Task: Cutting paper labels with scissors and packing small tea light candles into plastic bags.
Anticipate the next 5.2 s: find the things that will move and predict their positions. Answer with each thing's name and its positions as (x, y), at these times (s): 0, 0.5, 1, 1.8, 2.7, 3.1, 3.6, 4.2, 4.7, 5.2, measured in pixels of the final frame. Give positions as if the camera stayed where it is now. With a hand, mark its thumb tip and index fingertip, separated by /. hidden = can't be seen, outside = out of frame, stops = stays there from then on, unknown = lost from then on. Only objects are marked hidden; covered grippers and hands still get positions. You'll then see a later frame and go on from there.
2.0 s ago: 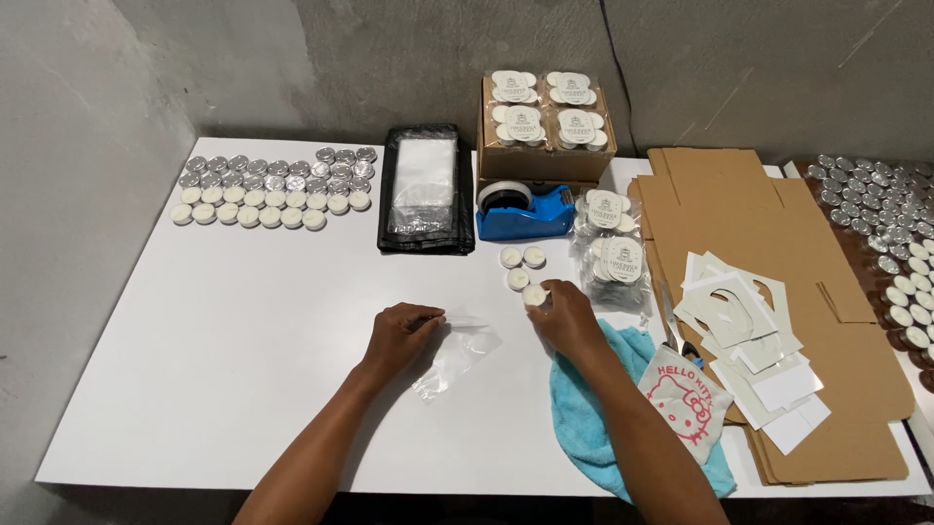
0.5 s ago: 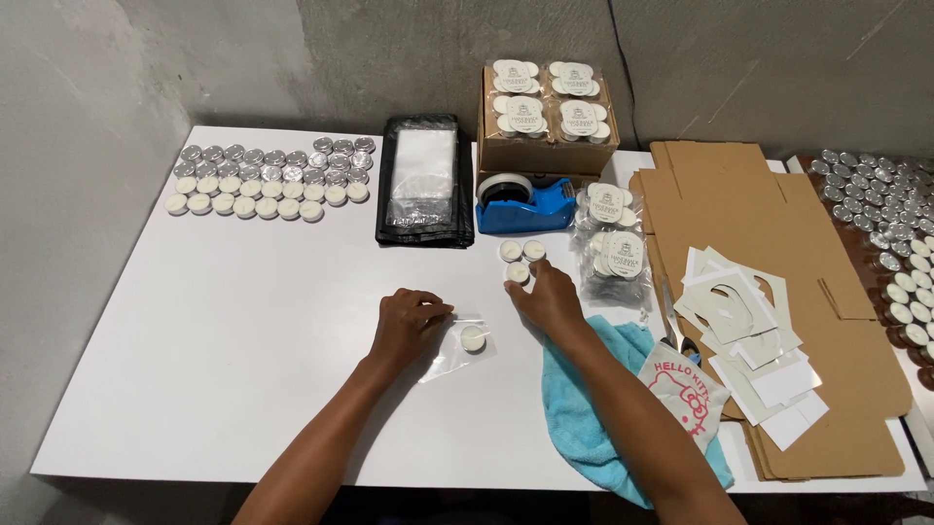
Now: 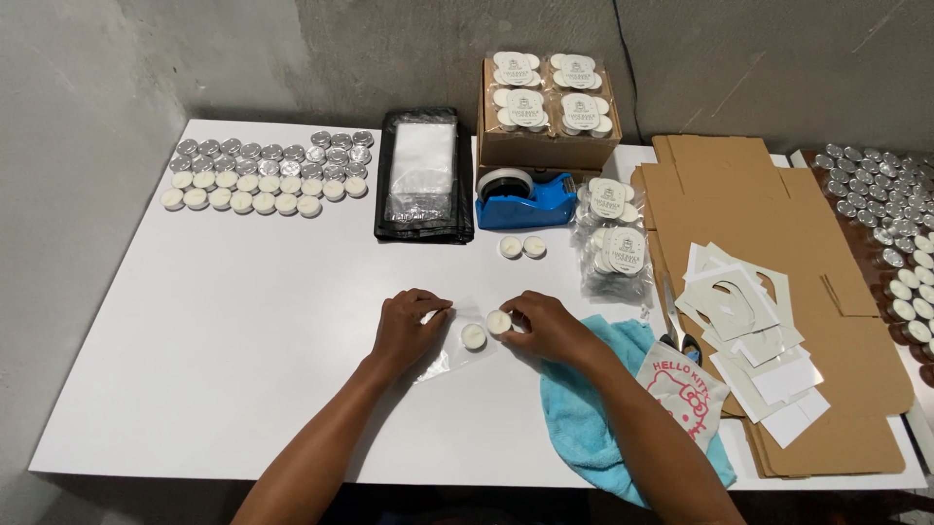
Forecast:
white tea light candle: (474, 335) (474, 335) (474, 335) (474, 335) (474, 335) (474, 335) (474, 335) (474, 335) (474, 335) (428, 358)
white tea light candle: (499, 322) (492, 323) (463, 321) (460, 323) (460, 323) (460, 323) (460, 323) (460, 323) (460, 323) (428, 327)
white tea light candle: (534, 246) (534, 246) (534, 246) (533, 258) (481, 339) (478, 339) (478, 339) (478, 339) (478, 339) (455, 351)
white tea light candle: (511, 246) (511, 246) (511, 246) (511, 246) (511, 246) (511, 247) (511, 247) (494, 313) (472, 319) (454, 326)
left hand: (443, 311)/(450, 306) (444, 312)/(452, 306) (446, 312)/(453, 305) (448, 311)/(453, 304) (448, 310)/(455, 303) (446, 309)/(452, 300) (444, 305)/(451, 296) (425, 364)/(417, 318) (428, 367)/(419, 318) (437, 373)/(422, 314)
right hand: (506, 335)/(506, 310) (501, 337)/(495, 310) (491, 327)/(478, 292) (532, 269)/(542, 249) (501, 347)/(488, 305) (511, 263)/(524, 238) (509, 259)/(520, 236) (501, 329)/(498, 301) (488, 347)/(492, 300) (478, 338)/(473, 299)

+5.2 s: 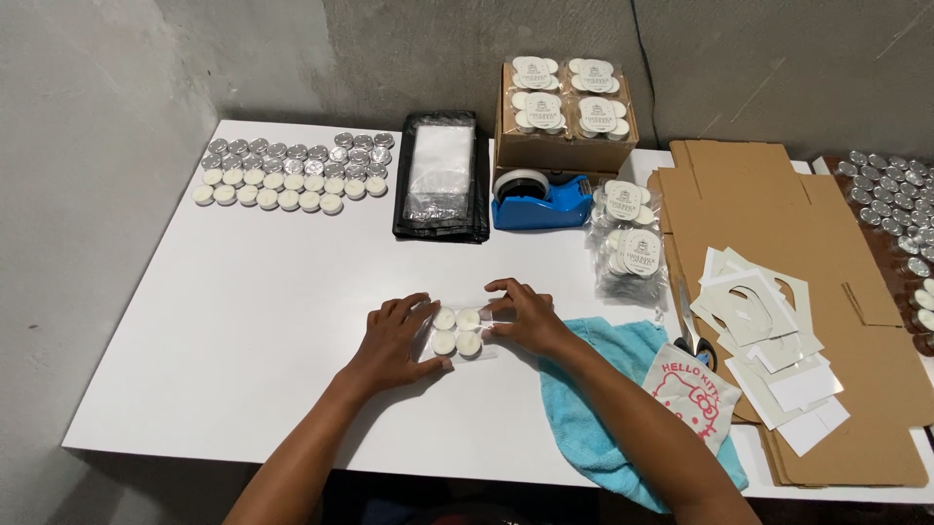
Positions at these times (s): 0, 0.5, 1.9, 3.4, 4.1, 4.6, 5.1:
clear plastic bag: (460, 332) (453, 334) (483, 339) stops
white tea light candle: (444, 343) (433, 345) (493, 351) stops
white tea light candle: (444, 318) (435, 322) (468, 351) stops
white tea light candle: (468, 343) (458, 344) (495, 326) stops
printed paper label: (642, 251) (642, 251) (615, 254) (481, 277) (478, 318) stops
left hand: (451, 364)/(438, 307) (458, 363)/(445, 307) (443, 296)/(450, 288) (450, 287)/(455, 285) (452, 291)/(454, 289) (451, 289)/(452, 286) (448, 298)/(444, 301)
right hand: (492, 332)/(488, 294) (469, 342)/(474, 281) (629, 253)/(633, 244) (497, 265)/(493, 262) (487, 291)/(494, 295) (482, 291)/(487, 297) (503, 302)/(504, 309)

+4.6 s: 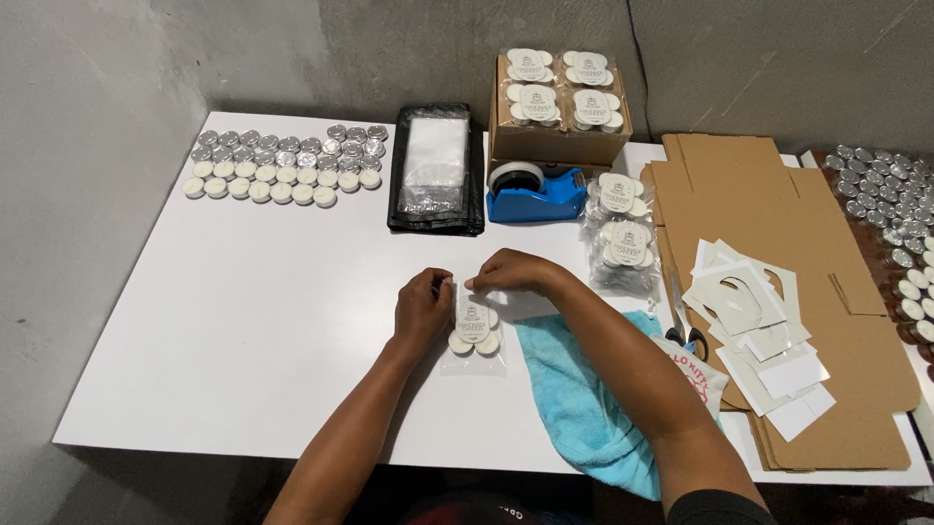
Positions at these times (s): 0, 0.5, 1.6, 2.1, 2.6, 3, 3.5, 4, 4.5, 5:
clear plastic bag: (473, 331) (475, 328) (477, 284) (476, 298) (481, 327) stops
white tea light candle: (486, 343) (488, 343) hidden hidden (493, 313) stops
white tea light candle: (460, 343) (461, 343) hidden hidden (468, 313) stops
white tea light candle: (490, 318) (491, 319) hidden hidden (492, 340) stops
left hand: (446, 282)/(448, 279) (444, 292)/(440, 294) (444, 258)/(446, 262) (442, 291)/(444, 290) (451, 341)/(455, 337) (466, 341)/(476, 334) stops
right hand: (477, 284)/(482, 290) (499, 295)/(499, 302) (511, 265)/(507, 265) (505, 297)/(504, 277) (513, 339)/(493, 331) (512, 340)/(493, 329) (526, 321)/(509, 312) (572, 184)/(571, 184) (588, 183)/(591, 185) (596, 181)/(589, 171)

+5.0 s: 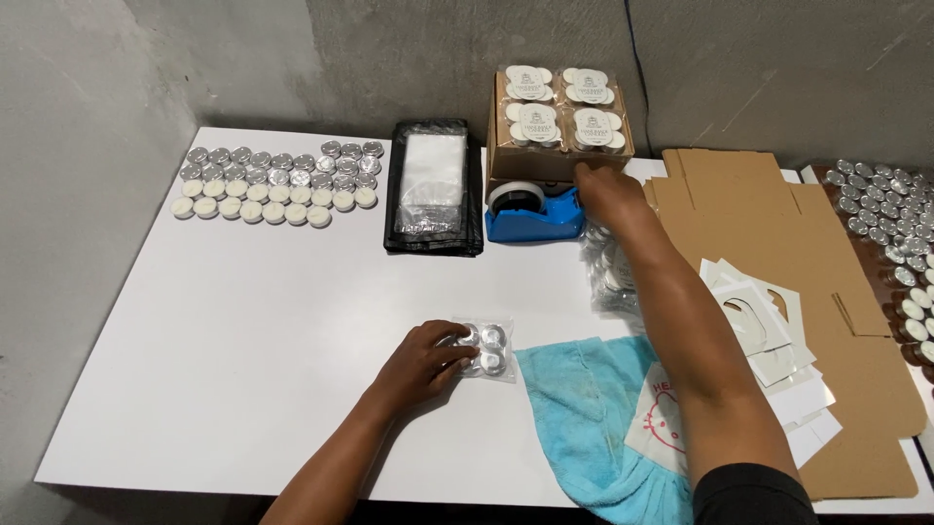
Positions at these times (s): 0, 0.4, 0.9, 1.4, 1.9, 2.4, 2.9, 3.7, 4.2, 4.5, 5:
clear plastic bag: (485, 350) (484, 351) (483, 347) (476, 345) (476, 346) (481, 341) (478, 336) (485, 324) (501, 304) (533, 292) (626, 266)
printed paper label: hidden hidden hidden hidden hidden hidden (473, 331) (482, 322) (498, 304) (530, 291) (622, 264)
left hand: (466, 361)/(473, 357) (467, 362)/(474, 357) (464, 358)/(472, 353) (464, 357)/(472, 350) (461, 365)/(470, 351) (459, 357)/(472, 339) (458, 330)/(454, 320) (465, 336)/(462, 302) (472, 322)/(470, 286) (461, 329)/(460, 299) (432, 343)/(432, 321)
right hand: (596, 200)/(589, 189) (592, 197)/(583, 182) (539, 265)/(536, 257) (480, 338)/(479, 334) (485, 345)/(480, 338) (505, 360)/(491, 335) (498, 330)/(495, 332) (505, 325)/(503, 318) (529, 307)/(525, 294) (561, 293)/(560, 288) (653, 266)/(658, 263)

